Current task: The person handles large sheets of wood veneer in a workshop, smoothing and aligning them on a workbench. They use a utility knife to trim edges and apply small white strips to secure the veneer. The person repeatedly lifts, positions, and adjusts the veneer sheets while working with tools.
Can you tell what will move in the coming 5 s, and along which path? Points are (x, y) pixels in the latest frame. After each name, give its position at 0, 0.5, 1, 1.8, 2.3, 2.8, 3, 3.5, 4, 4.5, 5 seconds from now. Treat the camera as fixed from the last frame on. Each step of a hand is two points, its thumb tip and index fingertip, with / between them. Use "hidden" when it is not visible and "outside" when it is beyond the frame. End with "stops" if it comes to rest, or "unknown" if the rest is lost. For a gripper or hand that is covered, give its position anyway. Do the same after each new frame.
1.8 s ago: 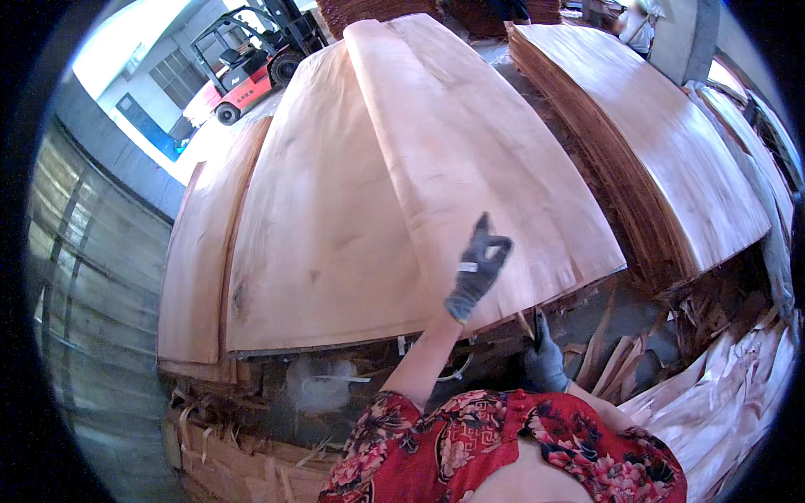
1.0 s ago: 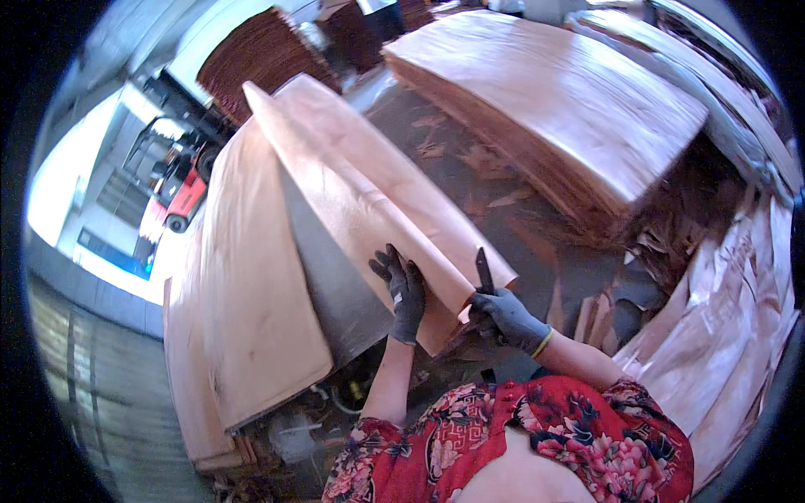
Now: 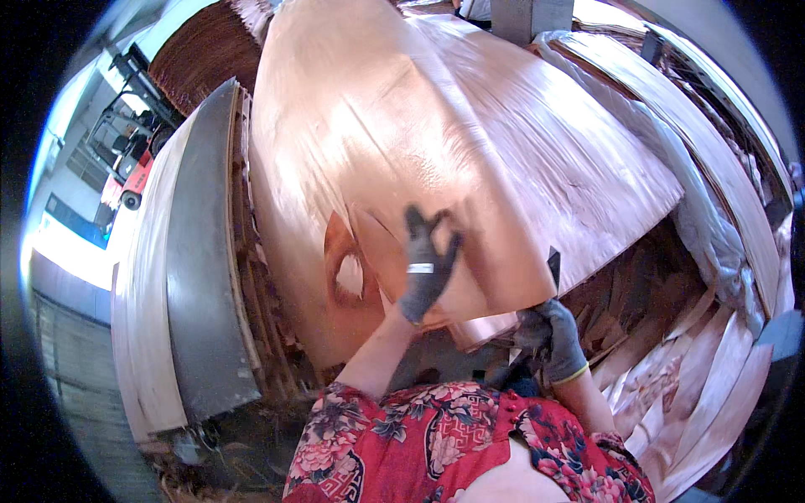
large veneer sheet with a torn flap: (384, 157) (483, 125) (507, 102) (515, 129) (529, 184) (547, 187) (546, 184) (539, 184) (526, 206) (525, 183) (534, 198)
black utility knife: (553, 270) (644, 201) (650, 177) (663, 166) (660, 183) (653, 195) (652, 196) (650, 197) (653, 194) (676, 169) (677, 168)
left hand: (458, 236)/(434, 213) (438, 301)/(452, 297) (442, 266)/(444, 262) (543, 248)/(549, 244) (575, 230)/(548, 236) (589, 232)/(562, 224) (572, 238)/(551, 227) (595, 223)/(591, 218) (565, 348)/(537, 351) (511, 297)/(508, 304) (514, 304)/(521, 306)
right hand: (536, 299)/(531, 307) (637, 218)/(638, 225) (644, 189)/(646, 192) (662, 176)/(657, 173) (657, 194)/(656, 192) (648, 203)/(648, 203) (648, 204)/(647, 203) (647, 207)/(646, 205) (650, 204)/(648, 202) (672, 179)/(670, 175) (673, 177)/(672, 174)

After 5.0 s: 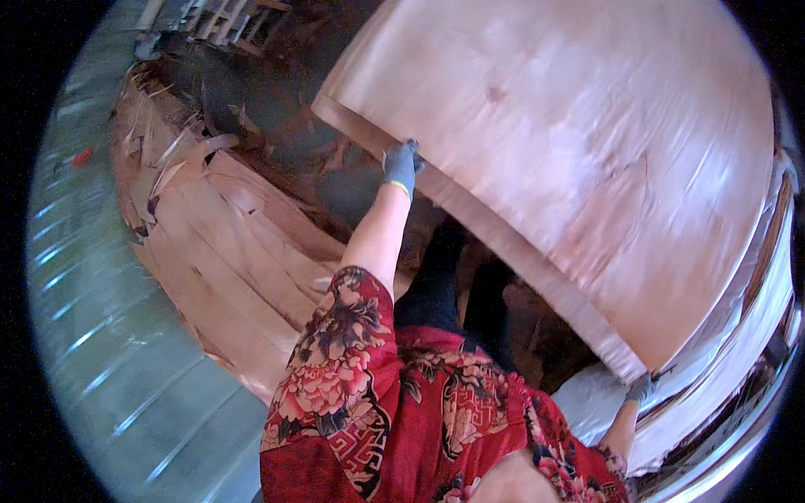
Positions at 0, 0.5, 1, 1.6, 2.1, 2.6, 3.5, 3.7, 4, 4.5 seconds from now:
large veneer sheet with a torn flap: (579, 126) (534, 196) (547, 198) (557, 159) (662, 123) (648, 45) stops
black utility knife: (660, 375) (619, 371) (605, 363) (570, 404) (576, 459) (578, 400) (613, 226) (632, 178) (555, 83) outside
long thin wooden stick: hidden hidden hidden (589, 391) (705, 335) (726, 235) (624, 14) outside outside hidden
left hand: (413, 143)/(414, 153) (381, 154)/(381, 157) (358, 150)/(371, 150) (372, 150)/(374, 154) (381, 152)/(375, 157) (417, 211)/(403, 216) (294, 229)/(293, 230) (283, 231)/(282, 224) (270, 233)/(270, 227) (212, 226)/(215, 226)
right hand: (651, 368)/(655, 365) (614, 361)/(619, 360) (595, 357)/(599, 356) (569, 399)/(572, 402) (572, 459)/(580, 460) (579, 396)/(579, 394) (595, 231)/(594, 245) (608, 179)/(595, 192) (531, 86)/(525, 102) outside

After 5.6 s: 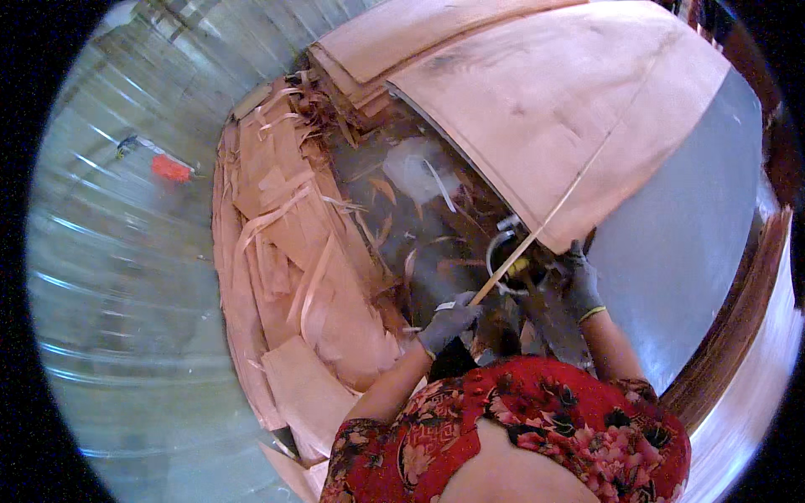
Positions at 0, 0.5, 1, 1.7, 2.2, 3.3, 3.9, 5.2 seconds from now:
large veneer sheet with a knot hole: (566, 113) (559, 94) (530, 68) (495, 70) (497, 70) (540, 86) (554, 91) (572, 95)
black utility knife: (587, 243) (609, 206) (472, 94) (432, 92) (508, 66) (621, 241) (635, 287) (597, 330)
long thin wooden stick: (579, 179) (473, 194) (472, 203) (466, 169) (458, 151) hidden hidden hidden
left hand: (483, 305)/(480, 305) (458, 212)/(454, 215) (468, 222)/(466, 218) (477, 171)/(473, 199) (439, 104)/(449, 142) (365, 129)/(374, 136) (396, 128)/(405, 136) (496, 171)/(498, 140)
right hand: (575, 241)/(561, 248) (587, 214)/(587, 221) (468, 109)/(480, 113) (424, 99)/(432, 99) (487, 78)/(493, 80) (614, 248)/(621, 248) (626, 294)/(632, 292) (586, 339)/(592, 345)

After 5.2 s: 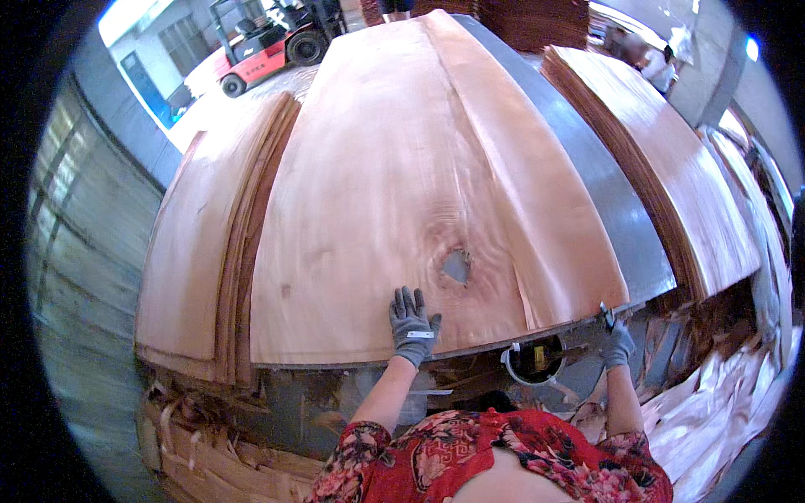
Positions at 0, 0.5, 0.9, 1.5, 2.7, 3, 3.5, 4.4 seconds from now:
large veneer sheet with a knot hole: (415, 182) (408, 179) (439, 177) (452, 177) (483, 157) stops
black utility knife: (608, 316) (617, 296) (638, 329) (655, 308) (592, 253) (607, 257) (605, 352) (580, 360)
long thin wooden stick: hidden hidden (624, 319) hidden (541, 146) (578, 202) stops
left hand: (438, 318)/(414, 292) (431, 316)/(405, 292) (421, 322)/(398, 297) (416, 322)/(392, 295) (424, 321)/(399, 296) (432, 318)/(408, 293) (482, 426)/(492, 392) (555, 489)/(604, 474)
right hand: (609, 329)/(615, 326) (599, 310)/(593, 310) (623, 336)/(620, 336) (653, 305)/(656, 303) (589, 257)/(591, 263) (601, 259)/(602, 261) (589, 354)/(587, 354) (568, 364)/(566, 362)

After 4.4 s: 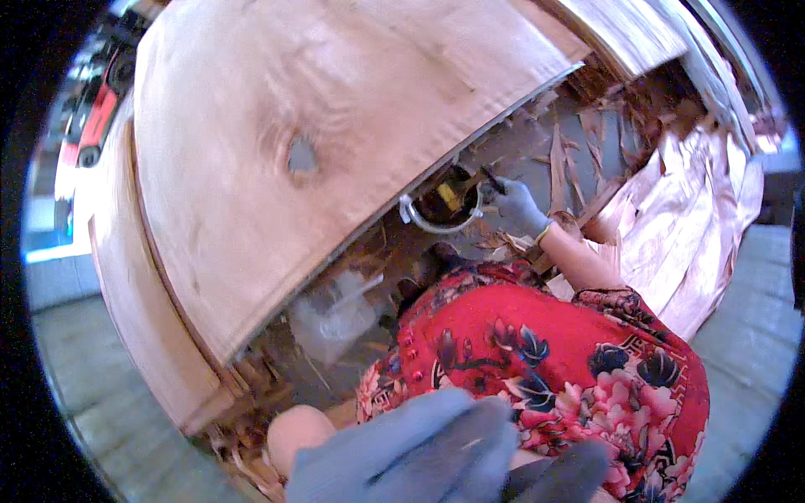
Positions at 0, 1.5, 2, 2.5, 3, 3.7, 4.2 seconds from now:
large veneer sheet with a knot hole: (314, 107) (314, 107) (314, 107) (314, 107) (314, 107) (314, 107) (325, 11)
black utility knife: (493, 181) (630, 200) (633, 189) (643, 89) (646, 65) (600, 25) outside
long thin wooden stick: (421, 31) (421, 31) outside outside outside outside outside
left hand: (451, 428)/(509, 408) (430, 95)/(400, 84) (410, 74)/(416, 79) (557, 58)/(559, 65) (599, 4)/(601, 9) outside (482, 19)/(459, 13)
right hand: (480, 192)/(479, 190) (620, 203)/(616, 206) (626, 189)/(622, 192) (639, 90)/(635, 91) (640, 63)/(636, 65) (594, 25)/(593, 31) outside

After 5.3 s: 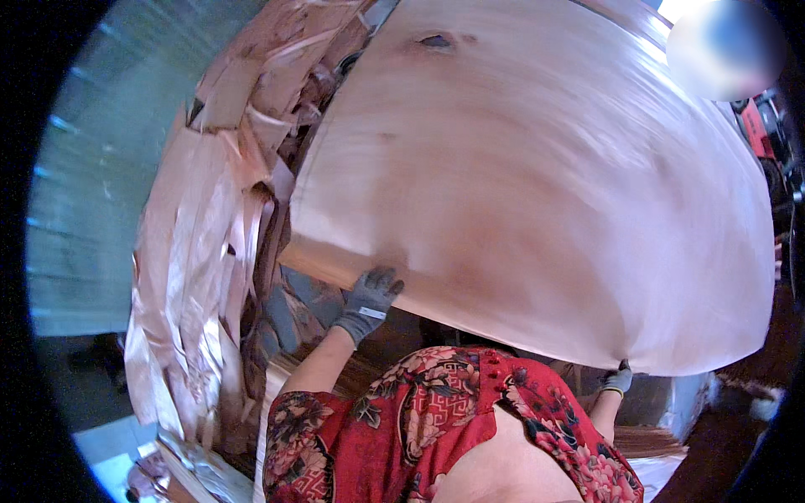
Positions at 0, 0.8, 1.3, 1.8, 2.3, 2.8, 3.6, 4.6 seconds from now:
large veneer sheet with a knot hole: (541, 189) (514, 194) (508, 126) stops
black utility knife: hidden (597, 206) (503, 142) (536, 152) (541, 170) (479, 207) (230, 106) (205, 116)
small rectangular veneer offcut: (229, 94) (229, 94) (229, 94) (229, 94) (229, 94) (229, 102) (163, 127) (196, 130)
left hand: (389, 297)/(399, 284) (403, 317)/(400, 315) (349, 371)/(356, 371) (260, 275)/(261, 271) (244, 226)/(245, 220) (215, 133)/(216, 140) (169, 129)/(167, 127) (193, 141)/(195, 148)
right hand: (626, 357)/(620, 354) (584, 197)/(578, 192) (485, 148)/(494, 135) (526, 157)/(526, 168) (524, 168)/(527, 174) (458, 193)/(474, 204) (223, 115)/(227, 116) (198, 129)/(201, 130)

